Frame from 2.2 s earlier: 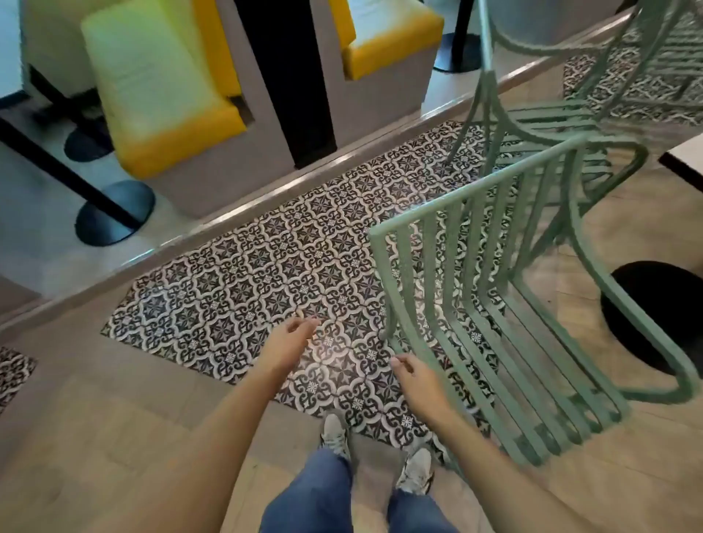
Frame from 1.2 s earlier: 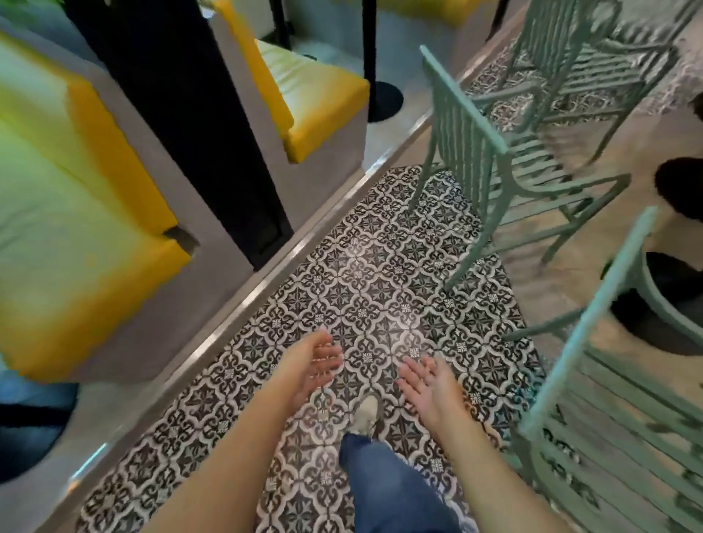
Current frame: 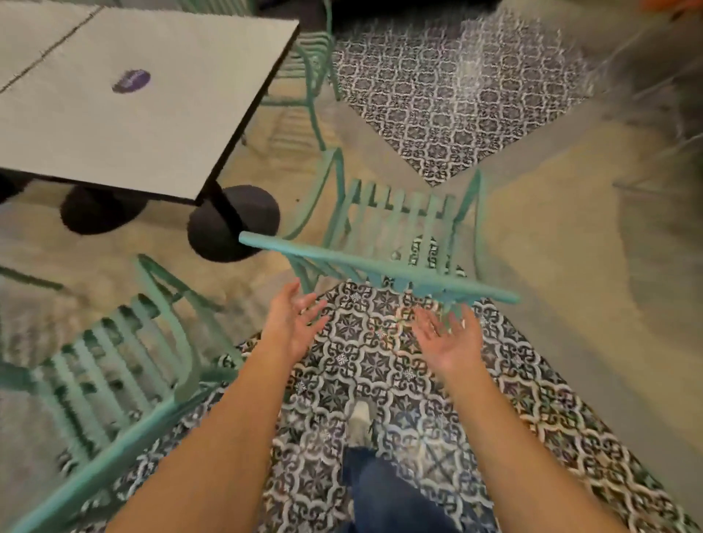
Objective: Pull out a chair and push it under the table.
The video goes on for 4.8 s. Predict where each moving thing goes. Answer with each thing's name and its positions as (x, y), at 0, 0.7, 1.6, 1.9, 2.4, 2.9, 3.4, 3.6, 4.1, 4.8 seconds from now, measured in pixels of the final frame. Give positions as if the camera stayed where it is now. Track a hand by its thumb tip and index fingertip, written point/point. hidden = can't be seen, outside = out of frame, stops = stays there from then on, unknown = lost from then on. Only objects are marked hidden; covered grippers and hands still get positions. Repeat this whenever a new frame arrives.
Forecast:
green slatted armchair: (390, 244) (382, 241) (403, 233) (422, 222) (436, 194) (463, 169) (445, 152) (440, 143) (438, 135) (444, 127)
left hand: (302, 284)/(307, 287) (288, 224)/(292, 243) (339, 237)/(341, 243) (382, 233)/(380, 241) (437, 206)/(432, 211) (497, 181)/(490, 182) (502, 162)/(503, 162) (504, 151)/(503, 150) (503, 144)/(500, 147) (533, 100)/(492, 115)
right hand: (455, 303)/(443, 311) (475, 269)/(463, 277) (509, 241)/(513, 242) (538, 216)/(539, 220) (558, 164)/(564, 160) (567, 123)/(564, 120) (526, 84)/(523, 80) (510, 74)/(507, 70) (492, 68)/(494, 66) (519, 73)/(490, 79)

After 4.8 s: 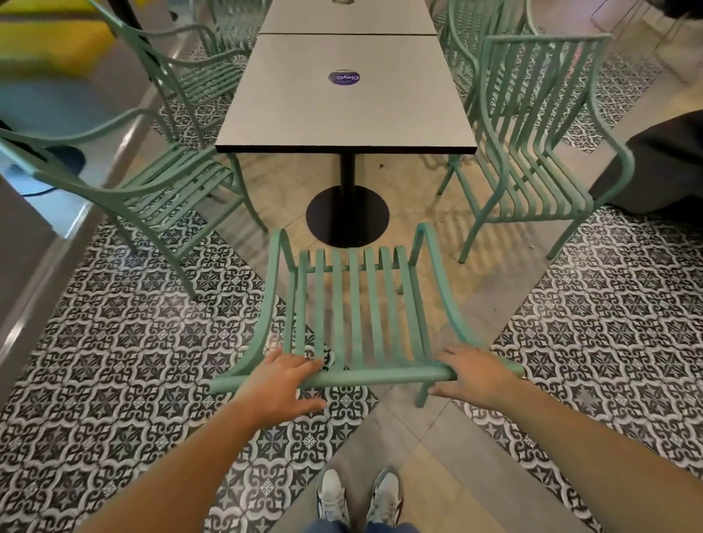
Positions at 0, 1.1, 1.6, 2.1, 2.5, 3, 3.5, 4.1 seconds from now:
green slatted armchair: (354, 321) (355, 262) (344, 218) (346, 207) (348, 210) (346, 202) (348, 206) (347, 210)
left hand: (331, 399)/(327, 356) (332, 305)/(318, 300) (321, 248)/(308, 246) (246, 206)/(228, 236) (270, 229)/(269, 239) (273, 209)/(272, 219) (276, 200)/(275, 211) (279, 193)/(277, 205)
right hand: (427, 390)/(429, 357) (406, 308)/(418, 299) (391, 254)/(403, 250) (466, 207)/(480, 233) (440, 224)/(443, 220) (438, 207)/(439, 208) (437, 199)/(438, 201) (435, 192)/(439, 197)

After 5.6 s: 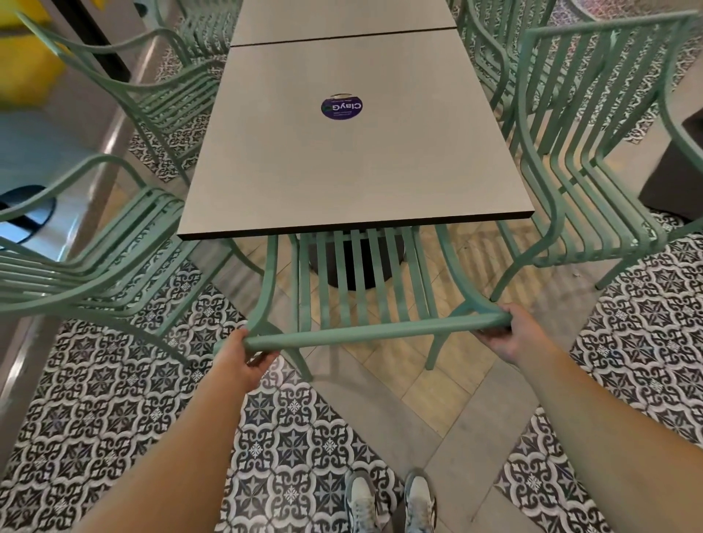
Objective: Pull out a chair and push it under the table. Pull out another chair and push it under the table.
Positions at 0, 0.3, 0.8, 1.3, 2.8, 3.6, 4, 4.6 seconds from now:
green slatted armchair: (593, 176) (593, 176) (593, 176) (593, 176) (593, 176) (593, 176) (593, 176) (582, 154)
left hand: (252, 324)/(259, 335) (242, 325)/(222, 330) (433, 307)/(430, 278) outside outside outside outside (636, 3)/(629, 21)
right hand: (494, 307)/(492, 311) (496, 303)/(502, 312) (591, 322)/(613, 297) outside outside outside outside (612, 13)/(604, 25)

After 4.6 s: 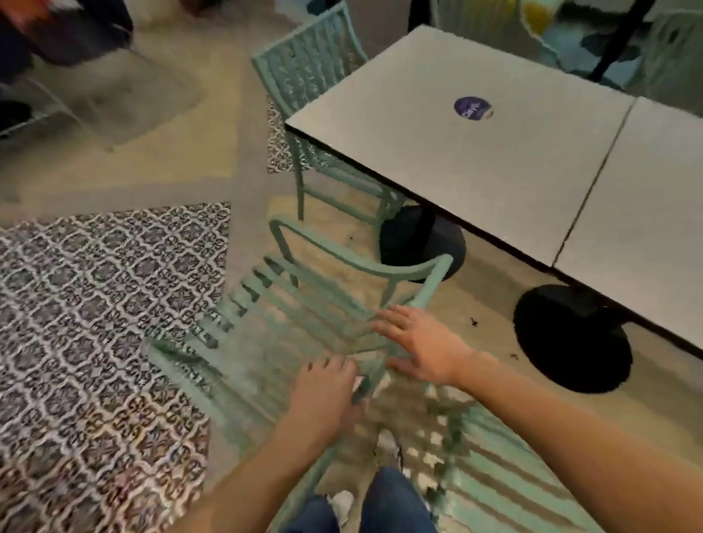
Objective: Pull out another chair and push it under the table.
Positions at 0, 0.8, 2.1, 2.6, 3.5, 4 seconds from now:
green slatted armchair: (297, 352) (297, 352) (269, 356) (253, 349) (249, 362) (272, 361)
left hand: (367, 394)/(352, 368) (341, 439)/(342, 420) (151, 434)/(178, 421) (132, 399)/(149, 393) (78, 354)/(92, 364) (123, 349)/(124, 361)
right hand: (384, 362)/(372, 323) (383, 366)/(379, 348) (224, 447)/(255, 425) (174, 438)/(213, 430) (290, 498)/(302, 488) (329, 502)/(333, 496)

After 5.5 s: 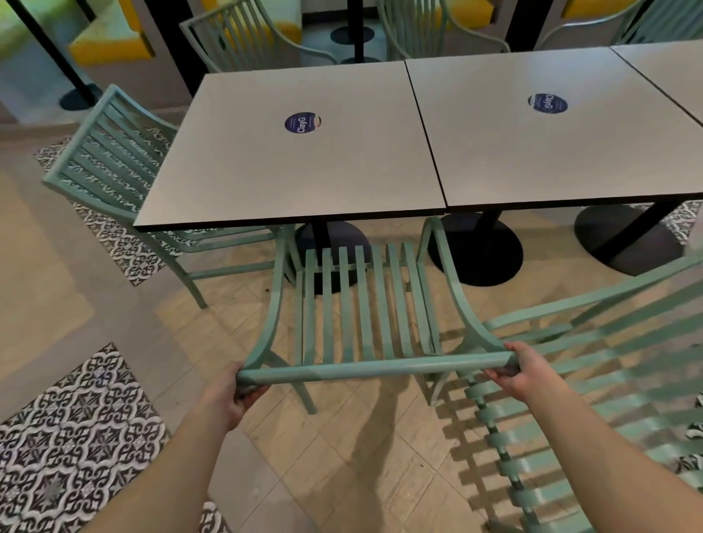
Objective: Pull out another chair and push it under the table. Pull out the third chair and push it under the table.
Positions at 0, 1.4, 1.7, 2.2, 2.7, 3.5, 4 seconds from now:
green slatted armchair: (362, 319) (369, 315) (360, 296) stops
left hand: (249, 362)/(258, 370) (255, 362)/(263, 371) (255, 356)/(267, 373) (428, 391)/(422, 396) outside/(688, 500) outside outside
right hand: (498, 342)/(495, 350) (505, 332)/(502, 339) (523, 323)/(510, 343) (589, 424)/(581, 437) outside outside outside

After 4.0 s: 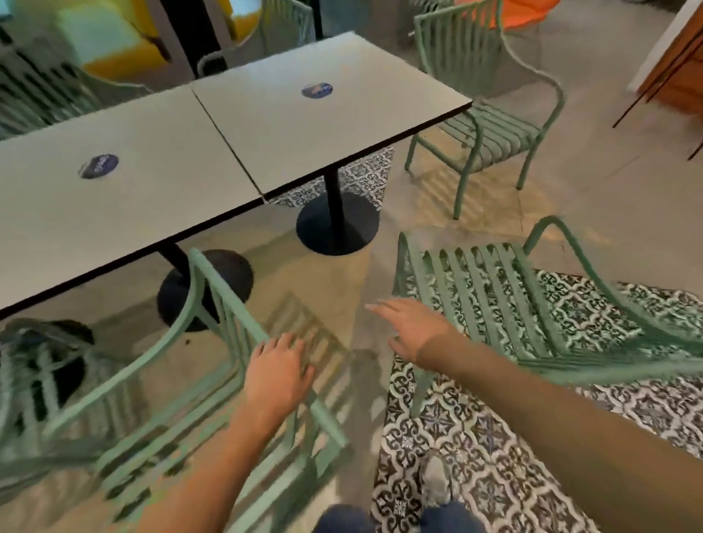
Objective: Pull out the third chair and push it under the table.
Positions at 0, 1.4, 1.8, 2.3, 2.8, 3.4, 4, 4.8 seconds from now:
green slatted armchair: (511, 319) (519, 331) (492, 316) (471, 299) (495, 270) (507, 246) (375, 261) (375, 261)
left hand: (311, 365)/(302, 351) (483, 376)/(476, 379) (454, 365)/(452, 368) (444, 352)/(444, 355) (477, 322)/(475, 328) (502, 285)/(505, 295) (347, 335)/(353, 345) (293, 416)/(311, 404)
right hand: (388, 334)/(367, 299) (674, 351)/outside (620, 326)/(653, 324) (586, 292)/(615, 291) (598, 253)/(621, 251) (604, 224)/(618, 223) (398, 192)/(395, 193) (206, 300)/(222, 294)

